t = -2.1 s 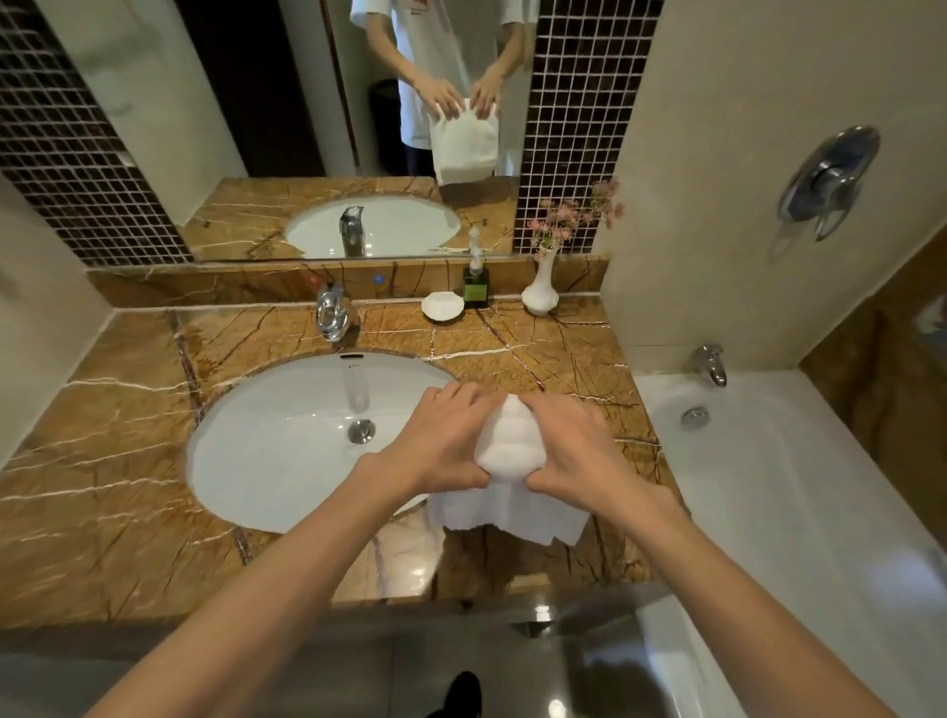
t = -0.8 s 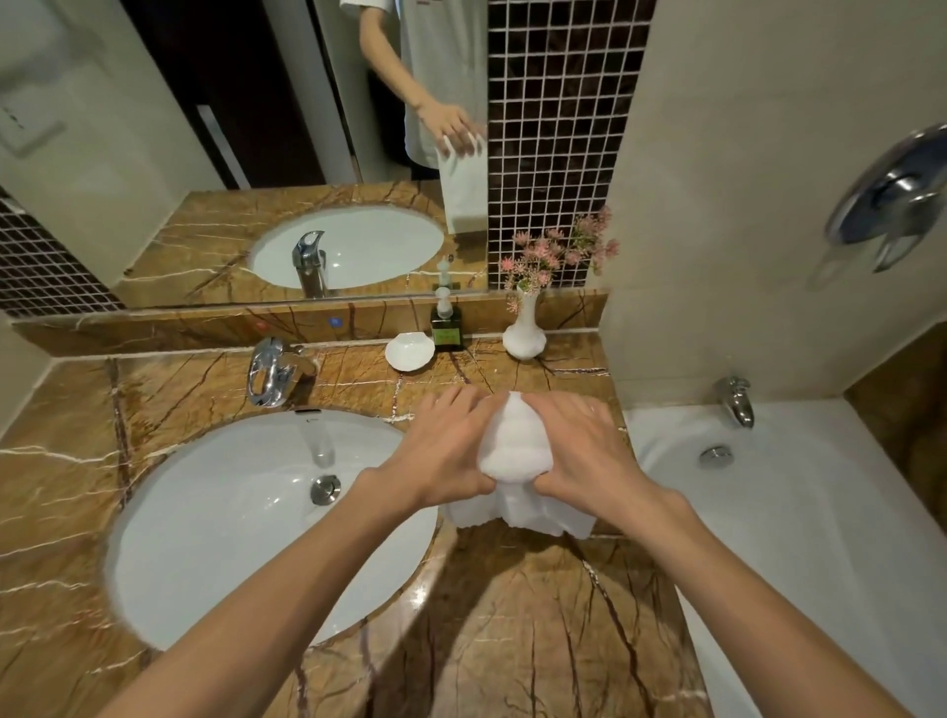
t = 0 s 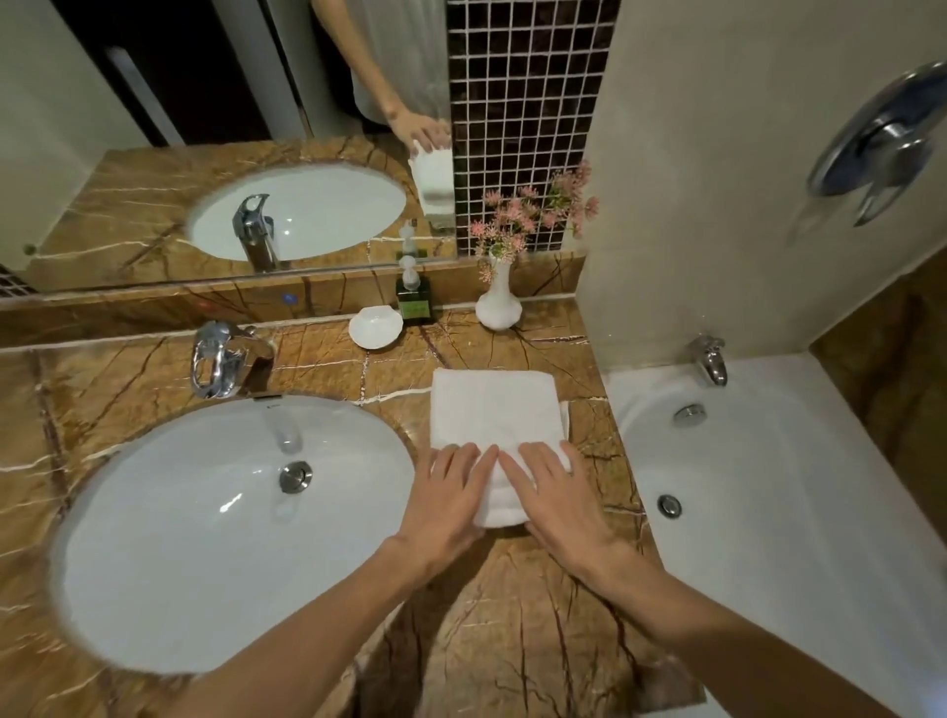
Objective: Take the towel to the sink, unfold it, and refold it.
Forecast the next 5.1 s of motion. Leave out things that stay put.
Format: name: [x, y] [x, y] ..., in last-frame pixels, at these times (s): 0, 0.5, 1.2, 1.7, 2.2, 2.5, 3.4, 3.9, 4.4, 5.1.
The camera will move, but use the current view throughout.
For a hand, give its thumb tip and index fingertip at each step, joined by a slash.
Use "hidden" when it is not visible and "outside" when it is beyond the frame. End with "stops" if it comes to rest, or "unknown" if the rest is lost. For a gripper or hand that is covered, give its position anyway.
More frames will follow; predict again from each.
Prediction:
white hand towel: [496, 426] [499, 439] [500, 444] [502, 446] [504, 445] [509, 453] [503, 529] [502, 524] [511, 517] [537, 500]
left hand: [477, 550]/[486, 456] [497, 496]/[490, 450] [502, 483]/[499, 435] [462, 415]/[442, 394] [463, 422]/[464, 417] [454, 469]/[470, 457] [465, 631]/[481, 594] [466, 636]/[483, 598] [459, 462]/[456, 467] [524, 444]/[526, 410]
right hand: [548, 548]/[518, 466] [511, 499]/[517, 449] [510, 480]/[519, 429] [539, 444]/[556, 406] [556, 435]/[572, 392] [559, 437]/[537, 377] [576, 652]/[574, 626] [568, 640]/[557, 616] [552, 478]/[561, 449] [578, 411]/[568, 421]

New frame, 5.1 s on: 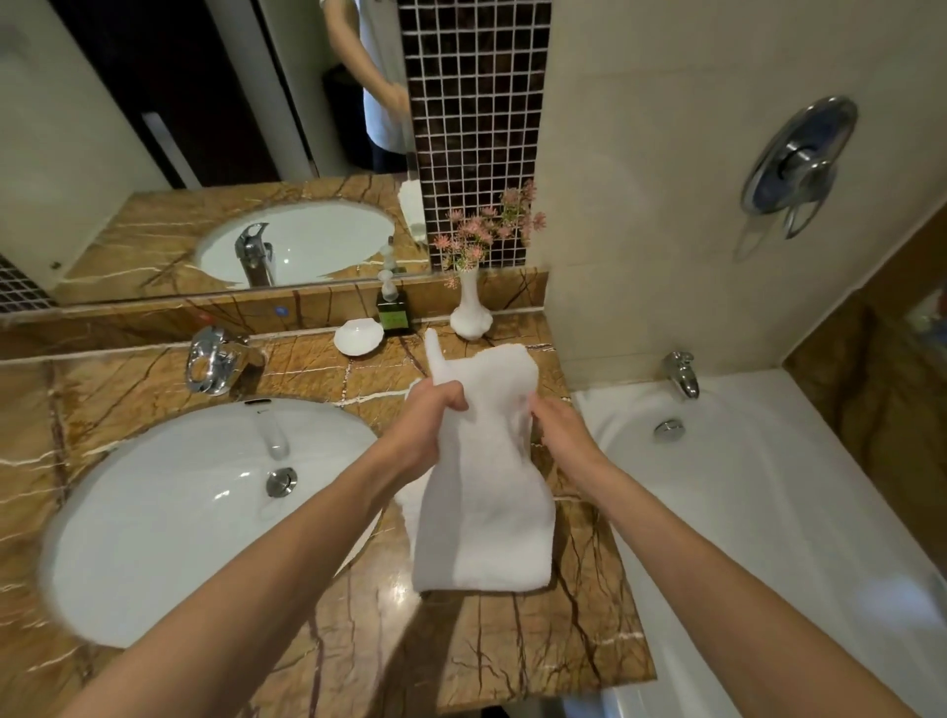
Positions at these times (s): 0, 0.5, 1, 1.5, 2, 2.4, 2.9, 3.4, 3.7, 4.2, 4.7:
white hand towel: [485, 471] [418, 414] [187, 337] outside hidden hidden outside outside outside outside outside
left hand: [463, 408]/[475, 389] [329, 283]/[354, 285] outside unknown
right hand: [525, 392]/[519, 404] [437, 273]/[427, 264] outside/[5, 47] unknown

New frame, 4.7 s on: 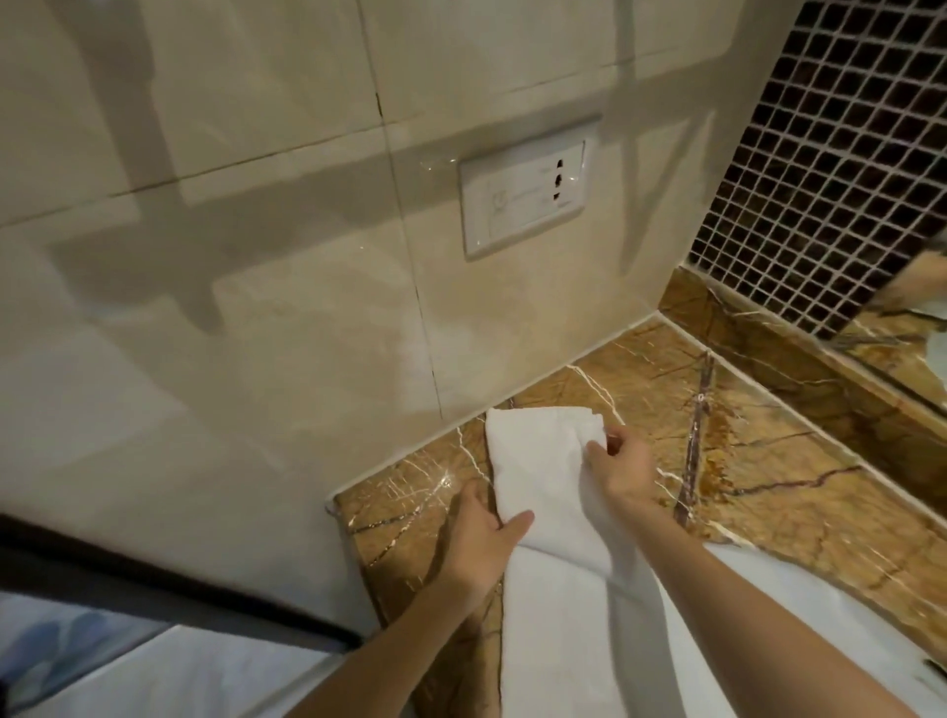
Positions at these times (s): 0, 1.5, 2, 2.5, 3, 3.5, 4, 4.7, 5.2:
white hand towel: [570, 570] outside outside outside outside outside outside outside outside
left hand: [530, 515]/[485, 486] outside outside outside outside outside outside outside outside
right hand: [594, 446]/[588, 434] outside outside outside outside outside outside outside outside

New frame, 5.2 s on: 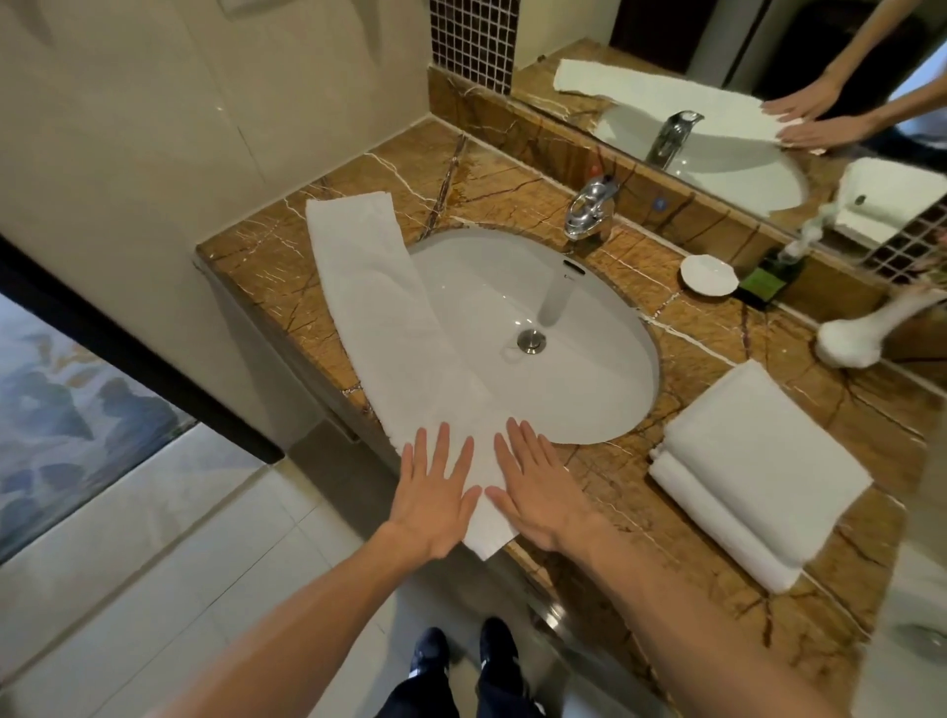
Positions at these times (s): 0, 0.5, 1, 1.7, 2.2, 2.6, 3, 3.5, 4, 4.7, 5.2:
white hand towel: [767, 463] [762, 454] [747, 455] [755, 477] [710, 506] [707, 505] [719, 507] [748, 499] [787, 473] [856, 498] [906, 508]
left hand: [478, 482]/[465, 433] [630, 438]/[629, 413] [731, 423]/[723, 426] [674, 455]/[705, 450] [684, 482]/[656, 462] [763, 418]/[709, 405] [796, 432]/[817, 411] [879, 411]/[879, 394] [842, 317]/[893, 328] outside outside
right hand: [488, 481]/[499, 429] [695, 470]/[688, 446] [817, 457]/[868, 461] [795, 576]/[818, 568] [682, 650]/[700, 623] [807, 611]/[822, 591] [835, 535]/[849, 525] [928, 469]/[889, 449] outside outside outside

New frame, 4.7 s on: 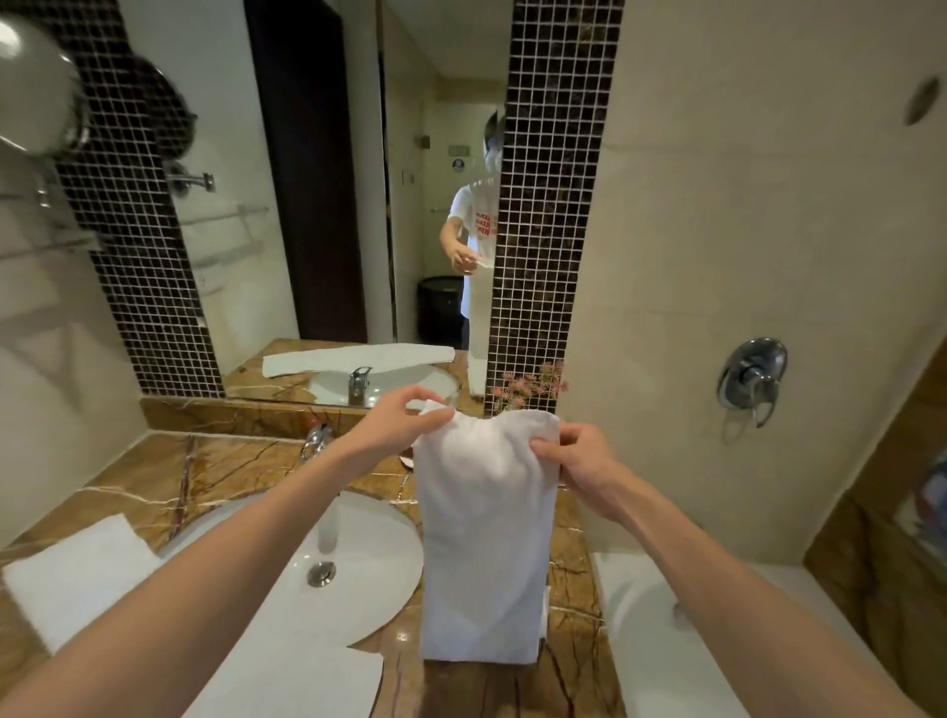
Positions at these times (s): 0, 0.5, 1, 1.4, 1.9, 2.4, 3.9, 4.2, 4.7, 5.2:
white hand towel: [487, 533] [505, 522] [506, 513] [505, 507] [498, 499] [494, 495] [145, 207] outside outside [85, 419]
left hand: [455, 408]/[449, 404] [449, 389]/[453, 399] [471, 375]/[459, 402] [478, 374]/[454, 395] [473, 362]/[442, 378] [467, 386]/[451, 364] outside unknown
right hand: [523, 444]/[521, 444] [544, 426]/[542, 429] [544, 385]/[538, 407] [555, 373]/[556, 405] [547, 363]/[544, 386] [540, 347]/[539, 353] outside outside outside outside/[2, 3]

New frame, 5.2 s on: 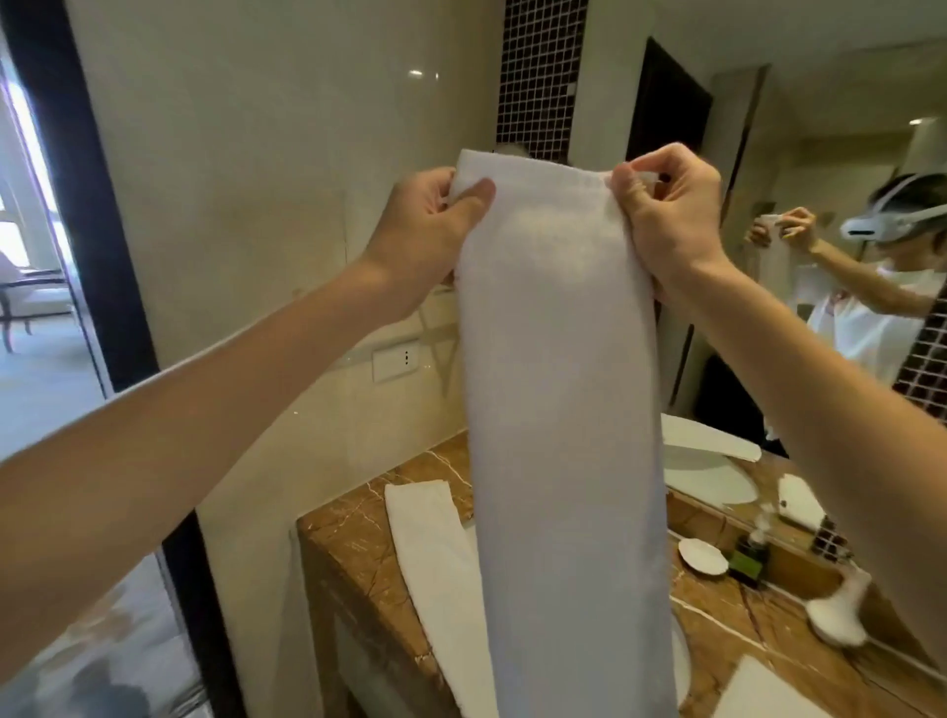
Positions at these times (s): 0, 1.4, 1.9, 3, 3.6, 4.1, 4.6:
white hand towel: [565, 444] [448, 532] [439, 549] [466, 608] [484, 636] [494, 644] [502, 655]
left hand: [486, 181]/[495, 205] [402, 428]/[409, 431] [389, 472]/[392, 476] [423, 547]/[422, 545] [442, 570]/[438, 567] [462, 598]/[461, 612] [473, 684]/[479, 698]
right hand: [615, 161]/[624, 172] [456, 415]/[458, 412] [434, 465]/[440, 457] [480, 571]/[489, 558] [513, 635]/[513, 640] [531, 647]/[549, 650] [549, 681]/[555, 689]

